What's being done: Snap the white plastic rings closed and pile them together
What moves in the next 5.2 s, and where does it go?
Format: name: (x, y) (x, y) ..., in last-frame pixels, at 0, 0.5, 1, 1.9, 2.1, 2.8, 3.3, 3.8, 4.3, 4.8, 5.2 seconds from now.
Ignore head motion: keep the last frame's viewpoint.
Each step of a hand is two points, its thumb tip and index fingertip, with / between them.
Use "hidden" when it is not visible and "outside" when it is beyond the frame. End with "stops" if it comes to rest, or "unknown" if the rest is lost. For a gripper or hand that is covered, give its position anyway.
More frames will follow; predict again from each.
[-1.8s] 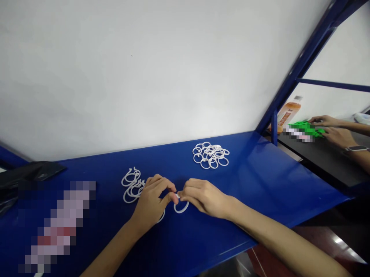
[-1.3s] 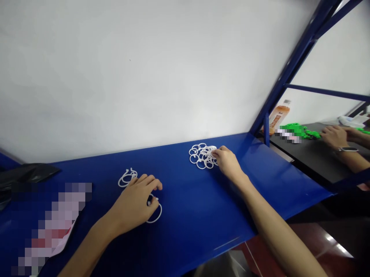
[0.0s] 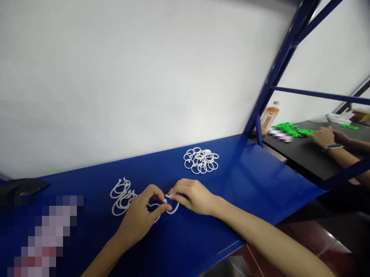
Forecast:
white plastic ring: (171, 204) (175, 211) (189, 177) (215, 162) (215, 162) (216, 165) (216, 165) hidden hidden hidden hidden
white plastic ring: (153, 213) (153, 213) (154, 213) (157, 211) (157, 211) (168, 204) (174, 207) (208, 157) (219, 160) stops
left hand: (169, 201)/(161, 202) (166, 201)/(165, 211) (165, 197)/(165, 193) (149, 205)/(160, 196) (155, 203)/(160, 198) (166, 195)/(164, 193) (167, 197)/(165, 205) (150, 183)/(145, 177) (149, 189)/(153, 184) (148, 191)/(151, 182) (149, 191)/(153, 185)
right hand: (171, 199)/(168, 198) (173, 205)/(173, 206) (189, 173)/(185, 175) (219, 160)/(221, 162) (218, 161)/(220, 162) (172, 198)/(174, 190) (172, 201)/(173, 203) (211, 157)/(203, 154) (220, 156)/(219, 155) (220, 154)/(220, 155) (222, 152)/(224, 151)

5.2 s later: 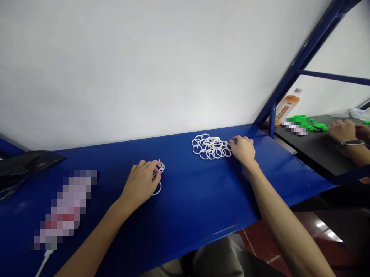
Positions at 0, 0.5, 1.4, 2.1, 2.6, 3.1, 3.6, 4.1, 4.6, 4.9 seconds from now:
white plastic ring: hidden (177, 175) (185, 181) (183, 188) (226, 138) (227, 142) (227, 144) hidden hidden hidden
white plastic ring: hidden hidden hidden hidden (161, 171) (162, 168) (164, 169) (172, 170) (185, 169) (185, 179)
white plastic ring: hidden hidden hidden hidden (160, 184) (160, 180) (162, 181) (169, 186) (168, 183) (168, 182)
left hand: (159, 172)/(162, 166) (173, 178)/(179, 173) (174, 177)/(176, 170) (174, 175)/(176, 182) (163, 173)/(166, 167) (162, 174)/(165, 173) (166, 174)/(166, 175) (171, 177)/(173, 178) (171, 176)/(174, 171) (178, 178)/(181, 172)
right hand: (232, 140)/(233, 139) (182, 183)/(178, 172) (186, 175)/(184, 175) (182, 183)/(180, 187) (226, 134)/(222, 133) (227, 137)/(225, 136) (229, 137)/(227, 132) (208, 145)/(204, 138) (188, 167)/(183, 167) (184, 176)/(183, 175)

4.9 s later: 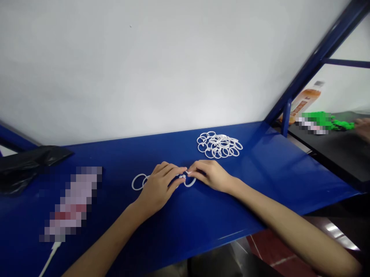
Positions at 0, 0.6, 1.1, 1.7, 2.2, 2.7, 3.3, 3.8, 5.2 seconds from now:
white plastic ring: (190, 179) (193, 180) (228, 133) (224, 136) (224, 136) hidden hidden hidden hidden
white plastic ring: (172, 182) (173, 181) (173, 182) (173, 182) (177, 182) (181, 178) (183, 179) (183, 177) (218, 133)
left hand: (182, 178)/(186, 171) (182, 175)/(180, 175) (176, 176)/(176, 172) (173, 177)/(177, 172) (174, 175)/(173, 179) (177, 174)/(173, 177) (179, 172)/(176, 175) (178, 170)/(173, 174) (150, 175)/(162, 173)
right hand: (189, 176)/(188, 174) (192, 176)/(188, 177) (228, 132)/(226, 132) (226, 130)/(223, 131) (231, 124)/(229, 120) (180, 173)/(179, 175) (182, 177)/(178, 172) (185, 172)/(181, 172) (220, 129)/(212, 132)

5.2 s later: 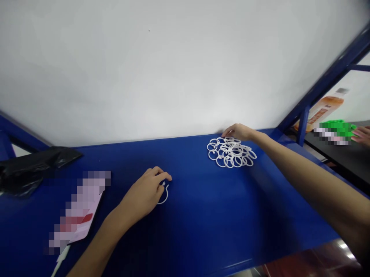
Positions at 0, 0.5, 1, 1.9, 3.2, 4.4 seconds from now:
white plastic ring: (161, 195) (172, 190) (182, 193) (193, 196) hidden hidden
white plastic ring: hidden hidden hidden hidden (181, 189) (198, 190)
left hand: (159, 183)/(172, 181) (172, 179)/(177, 177) (185, 189)/(182, 179) (188, 185)/(183, 191) (181, 187)/(188, 181) (190, 184)/(192, 178)
right hand: (231, 135)/(223, 138) (215, 140)/(210, 137) (187, 189)/(185, 183) (192, 189)/(188, 189) (200, 176)/(193, 174) (198, 181)/(194, 180)

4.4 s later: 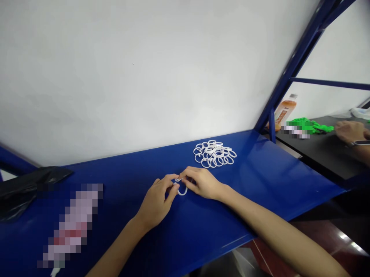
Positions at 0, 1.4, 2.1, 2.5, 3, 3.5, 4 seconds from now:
white plastic ring: (182, 187) (184, 194) (178, 191) (184, 180) (214, 147) hidden hidden
left hand: (176, 185)/(179, 179) (177, 187)/(178, 194) (171, 181)/(174, 188) (178, 185)/(178, 180) (180, 191)/(182, 188) stops
right hand: (184, 181)/(180, 181) (183, 189)/(183, 194) (179, 186)/(177, 184) (185, 173)/(183, 172) (212, 145)/(212, 142) (201, 155)/(205, 146) (198, 158)/(204, 145)

